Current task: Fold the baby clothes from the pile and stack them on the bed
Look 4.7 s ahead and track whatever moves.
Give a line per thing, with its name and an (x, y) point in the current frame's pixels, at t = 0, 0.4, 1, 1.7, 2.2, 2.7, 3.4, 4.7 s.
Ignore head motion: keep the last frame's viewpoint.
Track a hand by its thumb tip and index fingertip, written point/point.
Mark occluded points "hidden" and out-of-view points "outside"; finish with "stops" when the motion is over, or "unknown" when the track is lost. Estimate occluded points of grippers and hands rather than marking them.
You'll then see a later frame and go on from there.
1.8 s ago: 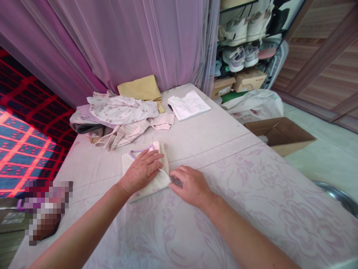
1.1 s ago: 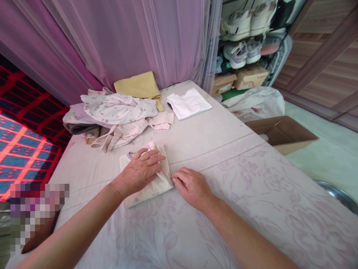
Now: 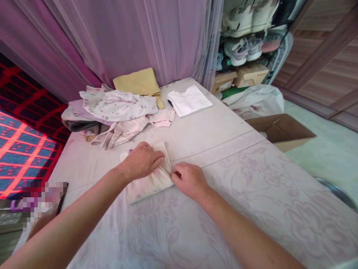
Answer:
left hand: (161, 160)/(162, 162) (161, 155)/(162, 155) (163, 154)/(165, 153) (161, 149)/(160, 149) (152, 155)/(156, 148) (163, 149)/(164, 139) (165, 169)/(164, 152) (139, 170)/(138, 155)
right hand: (175, 173)/(175, 177) (175, 174)/(175, 178) (176, 173)/(175, 177) (177, 174)/(170, 174) (169, 176)/(173, 178) (173, 175)/(170, 167) (170, 175)/(166, 172) (176, 167)/(171, 162)

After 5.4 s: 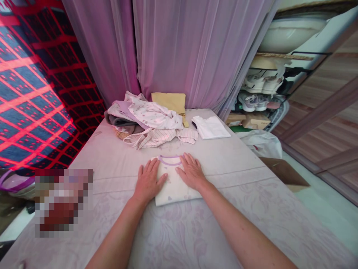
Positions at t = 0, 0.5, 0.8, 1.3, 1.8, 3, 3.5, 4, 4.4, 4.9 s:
left hand: (165, 174)/(161, 161) (121, 157)/(129, 153) (114, 160)/(123, 155) (115, 160)/(122, 155) (143, 161)/(144, 158) (159, 171)/(159, 161) (159, 170)/(160, 162) (158, 169)/(158, 160) (159, 169)/(157, 160) (156, 168)/(155, 159)

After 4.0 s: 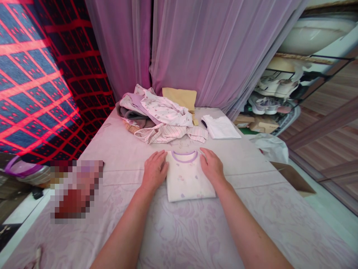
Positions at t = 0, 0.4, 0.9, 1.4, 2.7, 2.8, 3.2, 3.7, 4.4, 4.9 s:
cream baby shirt with purple collar: (189, 176) (189, 176) (189, 176) (188, 177) (204, 177) (207, 175) (235, 123) (222, 123) (225, 122) (221, 125)
left hand: (170, 165)/(170, 155) (170, 165)/(168, 156) (166, 164)/(165, 155) (165, 163)/(165, 156) (178, 177)/(184, 178) (186, 177)/(180, 173) (220, 124)/(213, 116) (216, 130)/(211, 123) (218, 130)/(213, 123) (216, 133)/(211, 125)
right hand: (201, 157)/(198, 149) (190, 163)/(191, 155) (182, 180)/(179, 169) (210, 178)/(208, 177) (222, 166)/(218, 156) (226, 167)/(222, 156) (254, 121)/(250, 115) (235, 129)/(234, 124) (240, 128)/(240, 123) (237, 132)/(237, 127)

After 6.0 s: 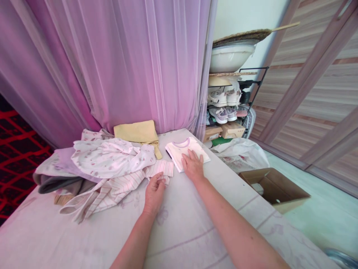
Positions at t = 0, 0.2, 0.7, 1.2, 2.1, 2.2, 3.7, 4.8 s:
white floral baby garment: (112, 158) (112, 158) (112, 158) (112, 158) (112, 158) (112, 158) (112, 158) (117, 170)
left hand: (164, 179)/(163, 173) (164, 180)/(164, 175) (167, 205)/(172, 194) (149, 266)/(152, 241) outside/(132, 250) outside/(131, 245) (130, 251)/(130, 228) (113, 216)/(115, 224)
right hand: (182, 159)/(181, 154) (184, 176)/(182, 166) (195, 221)/(188, 210) (195, 235)/(186, 230) (184, 252)/(176, 240) (178, 244)/(171, 233) (168, 227)/(162, 218) (165, 223)/(161, 218)

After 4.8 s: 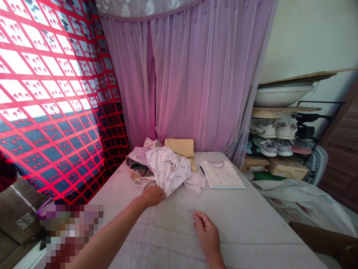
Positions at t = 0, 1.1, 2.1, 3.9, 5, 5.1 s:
white floral baby garment: (168, 168) (166, 183) (166, 183) (159, 186) (156, 154) (157, 158)
yellow baby overalls: (180, 147) (180, 147) (180, 148) (202, 184) (198, 187) (200, 187)
left hand: (164, 195)/(164, 201) (150, 202)/(145, 196) (150, 202)/(145, 195) (150, 199)/(138, 185) (148, 144)/(137, 138) (162, 167)/(156, 153)
right hand: (197, 216)/(193, 213) (201, 195)/(199, 190) (190, 163)/(189, 162) (234, 200)/(235, 192) (232, 225)/(227, 218) (231, 224)/(228, 218)

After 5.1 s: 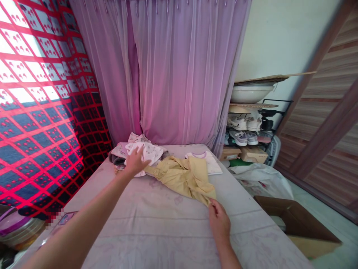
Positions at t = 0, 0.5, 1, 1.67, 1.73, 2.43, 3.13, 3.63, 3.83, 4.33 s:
yellow baby overalls: (185, 176) (183, 179) (185, 183) (188, 194) (185, 195) (161, 211) (170, 210) (164, 208) (169, 205) (163, 183)
left hand: (148, 161)/(141, 148) (150, 181)/(152, 170) (146, 176)/(153, 167) (140, 190)/(139, 194) (135, 193)/(133, 197) (127, 192)/(134, 186) (148, 173)/(147, 178) (150, 165)/(147, 172) (148, 160)/(147, 165) (147, 189)/(149, 180)
right hand: (211, 204)/(208, 200) (211, 203)/(211, 203) (212, 207)/(209, 205) (227, 204)/(227, 202) (224, 205)/(226, 201) (190, 191)/(189, 182) (208, 191)/(207, 175) (193, 200)/(192, 197) (200, 178)/(199, 178) (192, 191)/(192, 185)

